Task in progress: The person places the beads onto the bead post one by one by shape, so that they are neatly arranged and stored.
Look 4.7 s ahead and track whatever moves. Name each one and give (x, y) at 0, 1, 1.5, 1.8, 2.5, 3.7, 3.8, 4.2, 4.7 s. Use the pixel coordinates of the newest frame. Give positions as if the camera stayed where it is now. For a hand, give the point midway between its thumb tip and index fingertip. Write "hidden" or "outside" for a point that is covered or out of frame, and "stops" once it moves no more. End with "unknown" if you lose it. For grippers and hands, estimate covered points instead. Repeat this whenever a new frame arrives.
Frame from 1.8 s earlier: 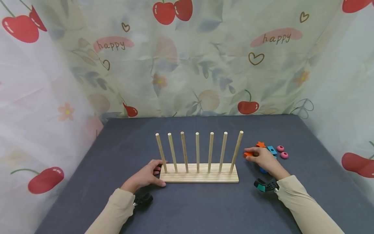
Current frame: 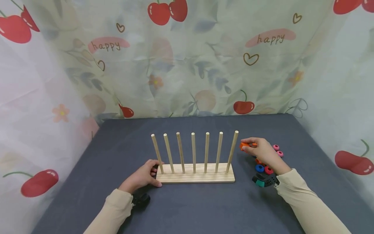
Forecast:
orange star bead: (245, 146) (254, 113) (235, 105) (211, 109) (184, 121) (177, 132) (178, 132) (179, 140) (182, 156)
right hand: (239, 143) (250, 111) (231, 101) (210, 104) (181, 120) (177, 131) (178, 132) (178, 139) (181, 154)

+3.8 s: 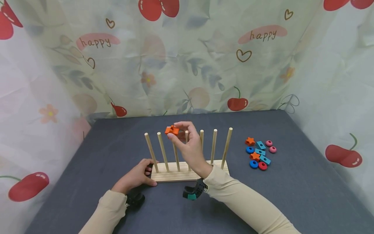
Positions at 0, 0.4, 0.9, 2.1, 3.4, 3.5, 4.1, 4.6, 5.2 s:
orange star bead: (172, 131) (173, 138) (176, 154) (178, 167) stops
right hand: (172, 130) (172, 137) (175, 152) (177, 164) (185, 169) (188, 172) (223, 160) (254, 119) (247, 128)

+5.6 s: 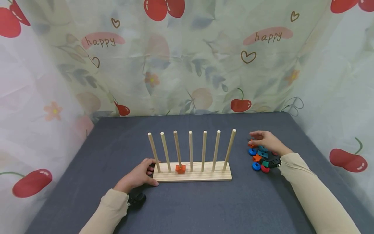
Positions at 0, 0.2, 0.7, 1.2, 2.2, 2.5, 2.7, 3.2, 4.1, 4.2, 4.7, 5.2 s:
orange star bead: (252, 144) (253, 142) (253, 142) (257, 129) (252, 110) (247, 109) (240, 109) (218, 114) (187, 124) (183, 125) (178, 129) (176, 130)
right hand: (247, 137) (246, 140) (248, 141) (252, 128) (249, 108) (244, 107) (238, 105) (217, 108) (187, 122) (183, 124) (176, 128) (176, 129)

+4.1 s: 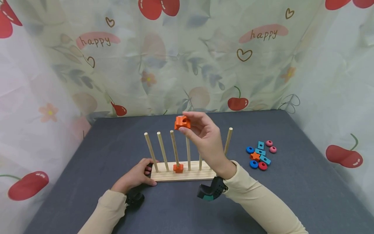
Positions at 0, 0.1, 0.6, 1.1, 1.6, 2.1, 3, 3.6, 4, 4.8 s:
orange star bead: (182, 123) (179, 125) (174, 128) (172, 129) (172, 132) (174, 142) (178, 163) stops
right hand: (182, 122) (179, 124) (172, 127) (172, 129) (173, 131) (175, 140) (178, 161) (178, 163) (180, 164) (200, 177)

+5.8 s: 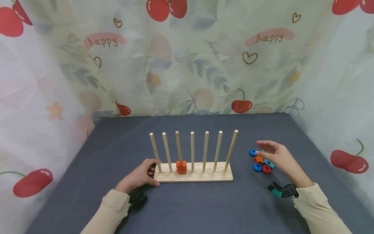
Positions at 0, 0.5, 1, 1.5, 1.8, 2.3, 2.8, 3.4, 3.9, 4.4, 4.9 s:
orange star bead: (259, 159) (259, 159) (259, 159) (259, 159) (258, 159) (258, 155) (253, 142) (252, 123) (240, 113) (215, 111) (189, 121)
right hand: (253, 145) (255, 155) (255, 157) (254, 157) (254, 156) (253, 153) (247, 141) (248, 121) (238, 113) (213, 111) (189, 121)

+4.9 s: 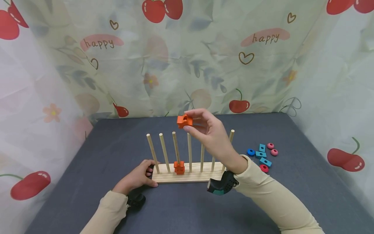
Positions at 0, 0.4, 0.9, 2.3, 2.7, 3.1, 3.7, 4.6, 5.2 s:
orange star bead: (185, 122) (173, 127) (172, 128) (175, 145) (177, 155) (178, 160) stops
right hand: (185, 122) (174, 127) (173, 128) (176, 142) (178, 152) (179, 158) (179, 158) (191, 170) (213, 167)

